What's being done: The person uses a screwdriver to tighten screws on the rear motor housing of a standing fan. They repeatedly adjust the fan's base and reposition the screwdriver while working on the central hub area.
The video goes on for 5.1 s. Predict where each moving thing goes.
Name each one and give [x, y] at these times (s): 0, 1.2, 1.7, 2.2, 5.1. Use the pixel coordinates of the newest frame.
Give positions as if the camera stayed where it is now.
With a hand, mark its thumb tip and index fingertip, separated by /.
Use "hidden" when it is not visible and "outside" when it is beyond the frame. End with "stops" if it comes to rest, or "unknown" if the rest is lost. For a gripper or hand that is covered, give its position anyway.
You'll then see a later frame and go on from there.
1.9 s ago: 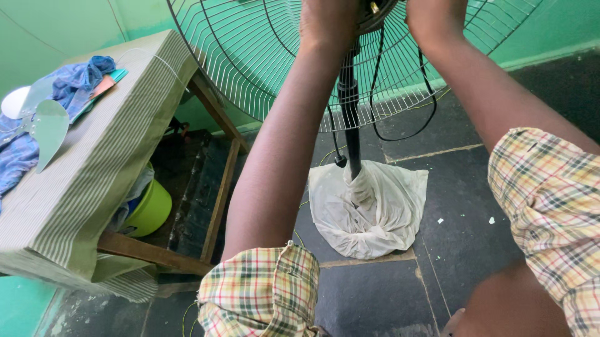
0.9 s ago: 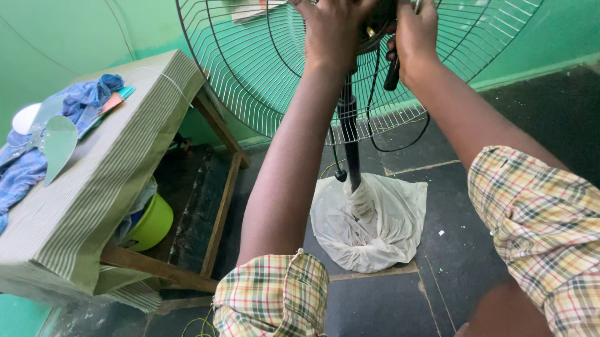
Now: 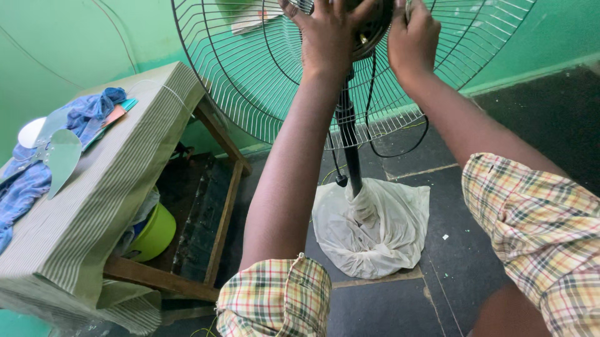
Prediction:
black-handled screwdriver: [407, 13] hidden [454, 40] [459, 48] [388, 246]
left hand: [343, 41]/outside [344, 50]/outside [345, 45]/outside [345, 53]/outside unknown
right hand: [393, 9]/outside [393, 19]/[403, 10] [397, 27]/[397, 15] [398, 17]/[405, 16] [365, 241]/[354, 229]

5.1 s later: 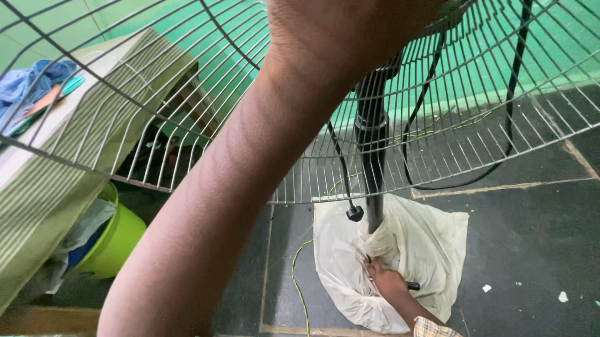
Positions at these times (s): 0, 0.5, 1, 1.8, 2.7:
black-handled screwdriver: [411, 286] [416, 293] [417, 299] [417, 300] [417, 304]
round wire rear fan grille: hidden hidden [327, 50] [339, 59] [348, 69]
right hand: [379, 273]/[365, 255] [385, 284]/[370, 266] [387, 287]/[370, 270] [386, 285]/[370, 269] [383, 294]/[380, 285]

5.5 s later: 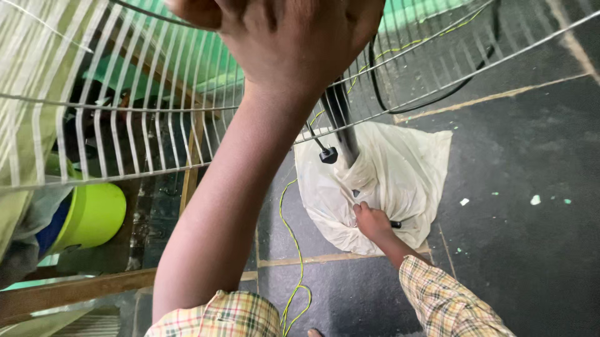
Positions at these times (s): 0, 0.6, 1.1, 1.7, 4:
black-handled screwdriver: [395, 225] hidden hidden [454, 208] hidden
round wire rear fan grille: [281, 47] outside outside outside outside
left hand: outside [332, 5]/outside unknown
right hand: [360, 217]/[359, 212] [430, 197]/[434, 191] [426, 209]/[430, 200] [429, 200]/[429, 189] unknown

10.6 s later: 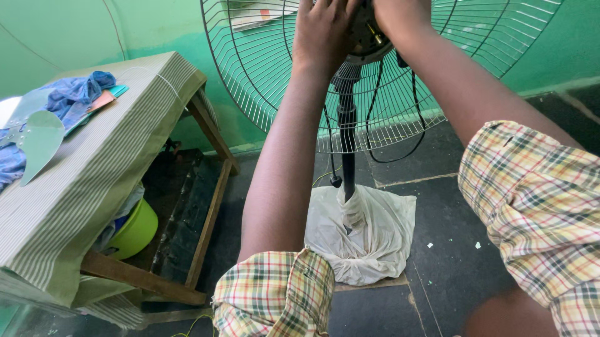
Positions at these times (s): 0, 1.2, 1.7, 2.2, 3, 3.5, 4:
round wire rear fan grille: [373, 42] [377, 42] [383, 38] [386, 38] [375, 41] stops
left hand: [350, 28]/outside [342, 8]/outside [356, 16]/outside [349, 16]/[354, 2] [351, 18]/outside [350, 21]/outside [350, 17]/outside

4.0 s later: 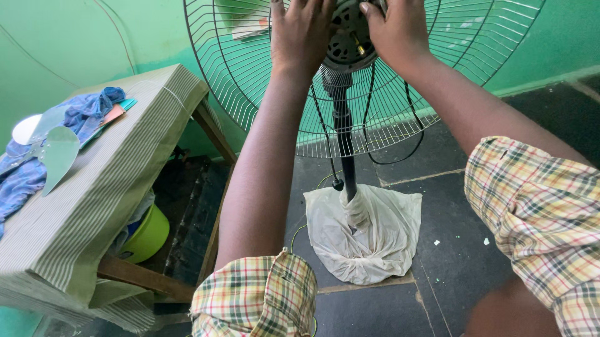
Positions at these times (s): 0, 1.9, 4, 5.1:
left hand: [336, 25]/outside [330, 32]/outside [319, 22]/outside [321, 27]/outside
right hand: [366, 8]/[375, 0] outside outside outside

